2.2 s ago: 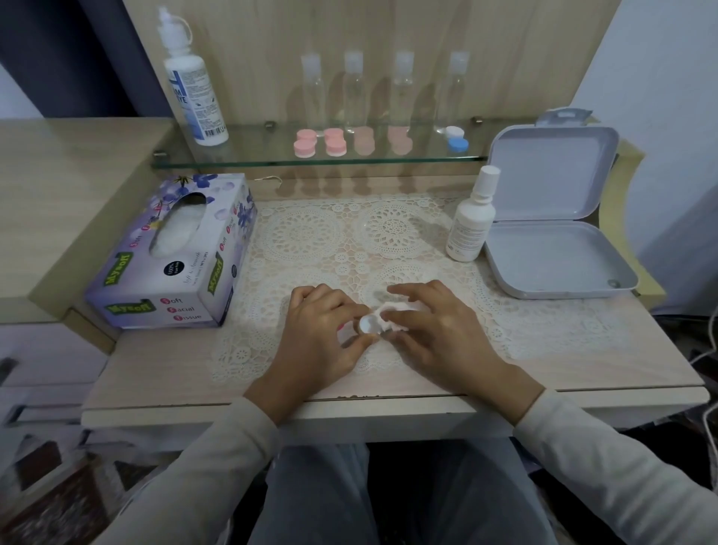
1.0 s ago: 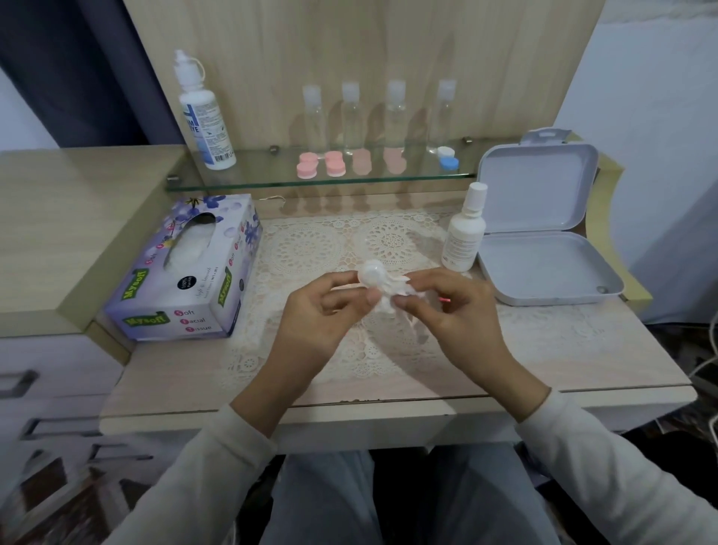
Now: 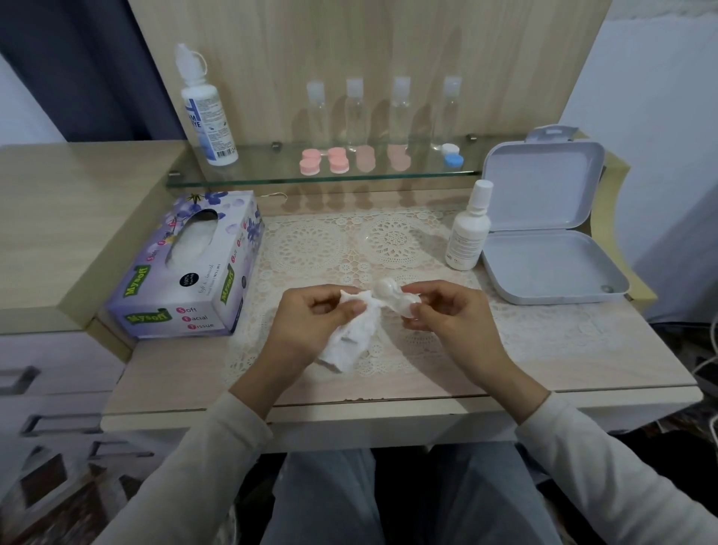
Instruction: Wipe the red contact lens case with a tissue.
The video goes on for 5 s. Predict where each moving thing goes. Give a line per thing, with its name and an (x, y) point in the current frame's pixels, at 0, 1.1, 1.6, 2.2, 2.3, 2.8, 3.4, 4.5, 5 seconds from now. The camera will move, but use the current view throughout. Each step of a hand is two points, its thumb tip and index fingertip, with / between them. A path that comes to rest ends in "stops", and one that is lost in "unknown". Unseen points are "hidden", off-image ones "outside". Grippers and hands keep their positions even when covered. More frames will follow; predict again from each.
white contact lens case base: (396, 297) (391, 308) (391, 300) (388, 307) (392, 305) (391, 297) hidden (359, 298) (363, 299)
white tissue: (350, 333) (356, 335) (358, 319) (354, 331) (358, 328) (359, 319) (359, 313) (398, 300) (393, 299)
left hand: (364, 304)/(365, 301) (384, 313)/(377, 294) (377, 310)/(353, 283) (375, 311)/(372, 291) (371, 304)/(370, 292) (363, 296)/(369, 286) (361, 289)/(360, 287) (351, 284)/(358, 270) (361, 290)/(372, 277)
right hand: (411, 306)/(403, 288) (389, 313)/(385, 302) (389, 303)/(386, 295) (388, 313)/(383, 302) (389, 311)/(384, 303) (390, 301)/(386, 292) (384, 291)/(376, 291) (389, 300)/(399, 305) (377, 301)/(396, 288)

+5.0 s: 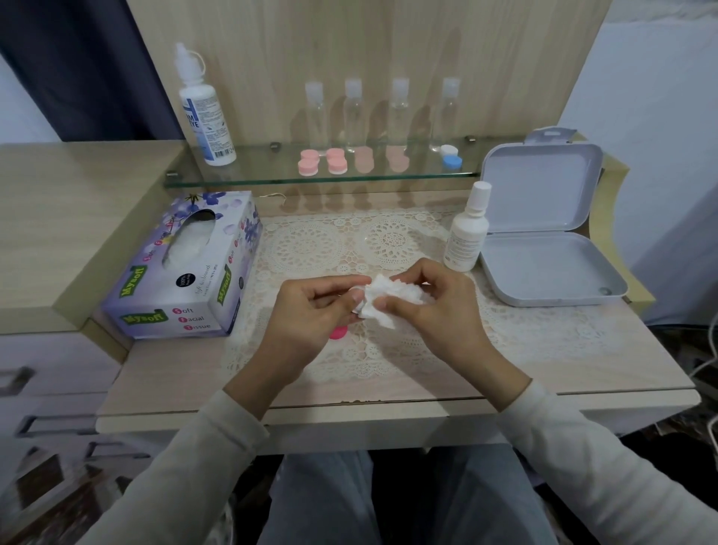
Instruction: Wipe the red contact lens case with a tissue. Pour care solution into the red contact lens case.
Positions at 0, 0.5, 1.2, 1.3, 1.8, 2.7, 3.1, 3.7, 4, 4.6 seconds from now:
white contact lens case base: (360, 300) (360, 299) (369, 304) (373, 303) (374, 303) (394, 312) hidden hidden hidden hidden
white tissue: (390, 300) (392, 299) (398, 286) (402, 284) (404, 285) (453, 310) (338, 360) outside outside outside
left hand: (358, 292)/(369, 278) (359, 289)/(369, 279) (362, 292)/(372, 281) (362, 292)/(372, 283) (364, 293)/(370, 278) (383, 332)/(385, 320) (303, 362)/(302, 349) outside outside outside
right hand: (374, 302)/(393, 289) (376, 301)/(390, 290) (384, 285)/(407, 296) (392, 281)/(404, 295) (395, 279)/(404, 295) (455, 304)/(450, 298) (359, 327)/(343, 322) (110, 541)/(98, 536) (148, 519)/(141, 525) (149, 527)/(154, 516)

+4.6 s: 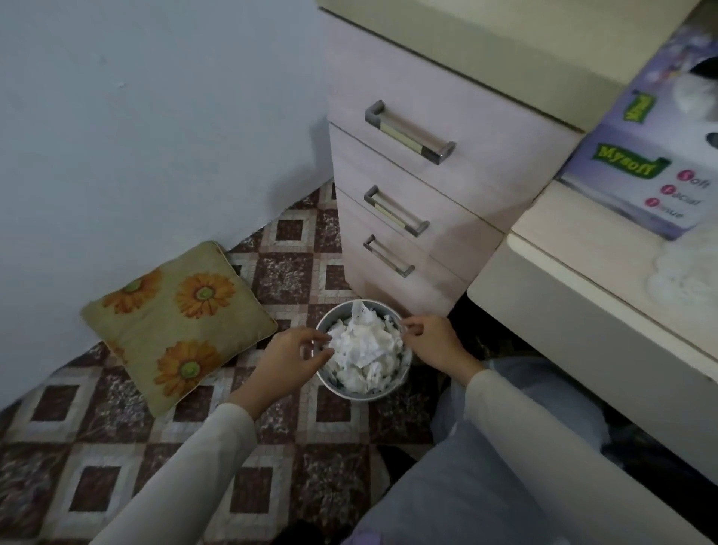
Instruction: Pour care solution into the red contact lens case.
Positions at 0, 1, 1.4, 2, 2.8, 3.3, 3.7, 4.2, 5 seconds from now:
left hand: (331, 346)/(329, 335) outside outside outside outside outside outside outside outside
right hand: (401, 331)/(400, 325) outside outside outside outside outside outside outside outside

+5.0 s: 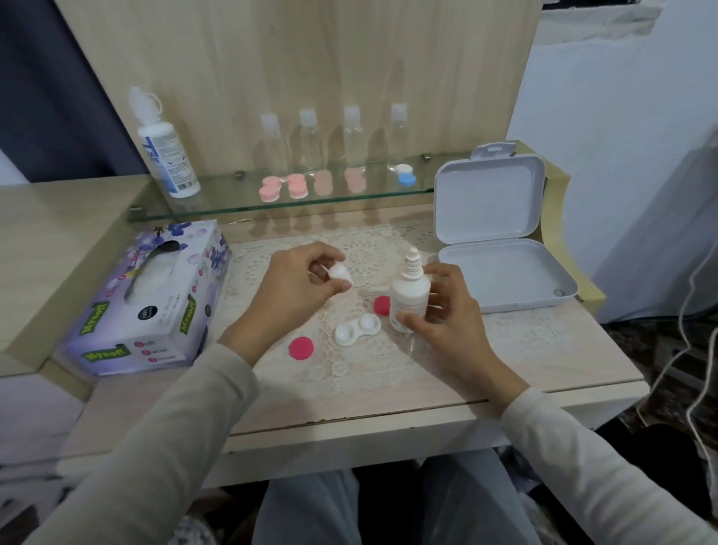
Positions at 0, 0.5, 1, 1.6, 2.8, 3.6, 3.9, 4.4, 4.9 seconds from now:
small white solution bottle: (409, 300) (410, 299) (403, 308) (386, 300) (414, 296) (415, 297) (423, 299) (425, 281) (414, 303)
white bottle cap: (340, 275) (316, 294) (294, 310) stops
left hand: (352, 281)/(350, 256) (347, 329)/(332, 309) (369, 347)/(353, 327) (364, 346)/(351, 332) (363, 346)/(350, 330) (362, 346)/(351, 331) (365, 345)/(353, 331) (347, 322)/(346, 311) (300, 316)/(307, 293)
right hand: (394, 316)/(418, 273) (397, 319)/(407, 279) (419, 324)/(400, 287) (410, 305)/(374, 284) (437, 297)/(399, 280) (437, 301)/(403, 283) (436, 305)/(407, 276) (418, 301)/(426, 251) (404, 315)/(426, 274)

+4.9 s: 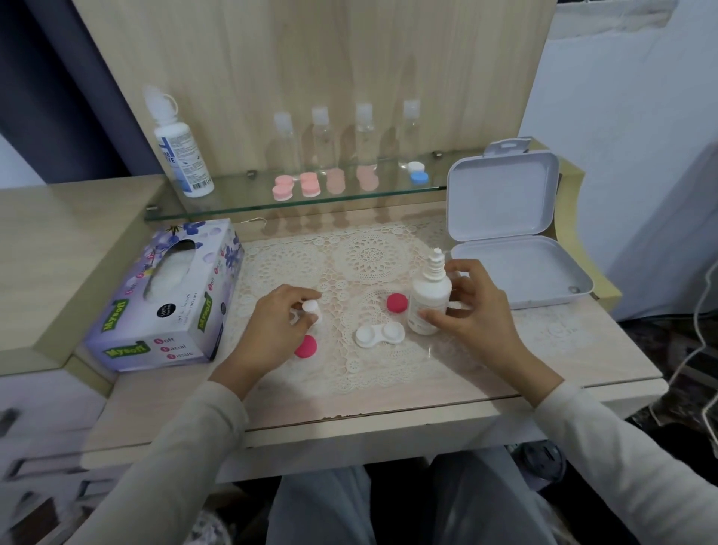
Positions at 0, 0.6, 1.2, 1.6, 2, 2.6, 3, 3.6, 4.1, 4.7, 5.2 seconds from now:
red lens case cap: (305, 346) (305, 346) (305, 346) (305, 346) (305, 346) (305, 346) (305, 346) (305, 346) (305, 346) (319, 337) (366, 333)
small white solution bottle: (430, 300) (427, 302) (427, 302) (427, 303) (427, 302) (427, 303) (441, 272) (434, 256) stops
white bottle cap: (311, 310) (425, 240) (434, 259) (434, 259) (432, 260) (431, 261) (450, 228) (439, 215) stops
left hand: (314, 313)/(321, 291) (427, 248)/(434, 221) (434, 265)/(459, 237) (436, 263)/(457, 243) (430, 258)/(454, 251) (430, 254)/(456, 245) (316, 305)/(319, 294) (294, 323)/(296, 303) (292, 319)/(297, 307) (322, 343)/(324, 323) (375, 338)/(373, 316)
right hand: (419, 312)/(442, 271) (421, 316)/(438, 282) (420, 315)/(440, 277) (419, 312)/(440, 279) (420, 312)/(440, 278) (417, 312)/(443, 279) (426, 283)/(449, 244) (421, 262)/(442, 229) (411, 279)/(428, 250) (386, 341)/(388, 320) (383, 340)/(386, 323)

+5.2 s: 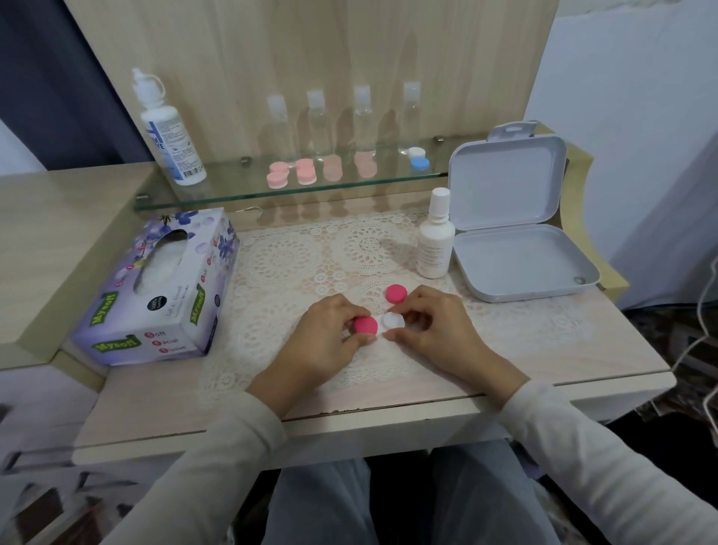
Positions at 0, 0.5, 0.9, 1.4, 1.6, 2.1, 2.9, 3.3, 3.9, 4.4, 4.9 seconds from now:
red lens case cap: (395, 293) (395, 293) (395, 293) (395, 293) (395, 293) (395, 293) (402, 296) (389, 312) (387, 314) stops
right hand: (382, 333)/(385, 315) (381, 334)/(384, 318) (380, 335)/(386, 318) (381, 334)/(386, 318) (381, 334)/(386, 319) (382, 333)/(387, 319) (397, 299)/(385, 289) (389, 315)/(377, 305) (370, 320)/(388, 310) (380, 317)/(376, 308) (383, 320)/(370, 309)

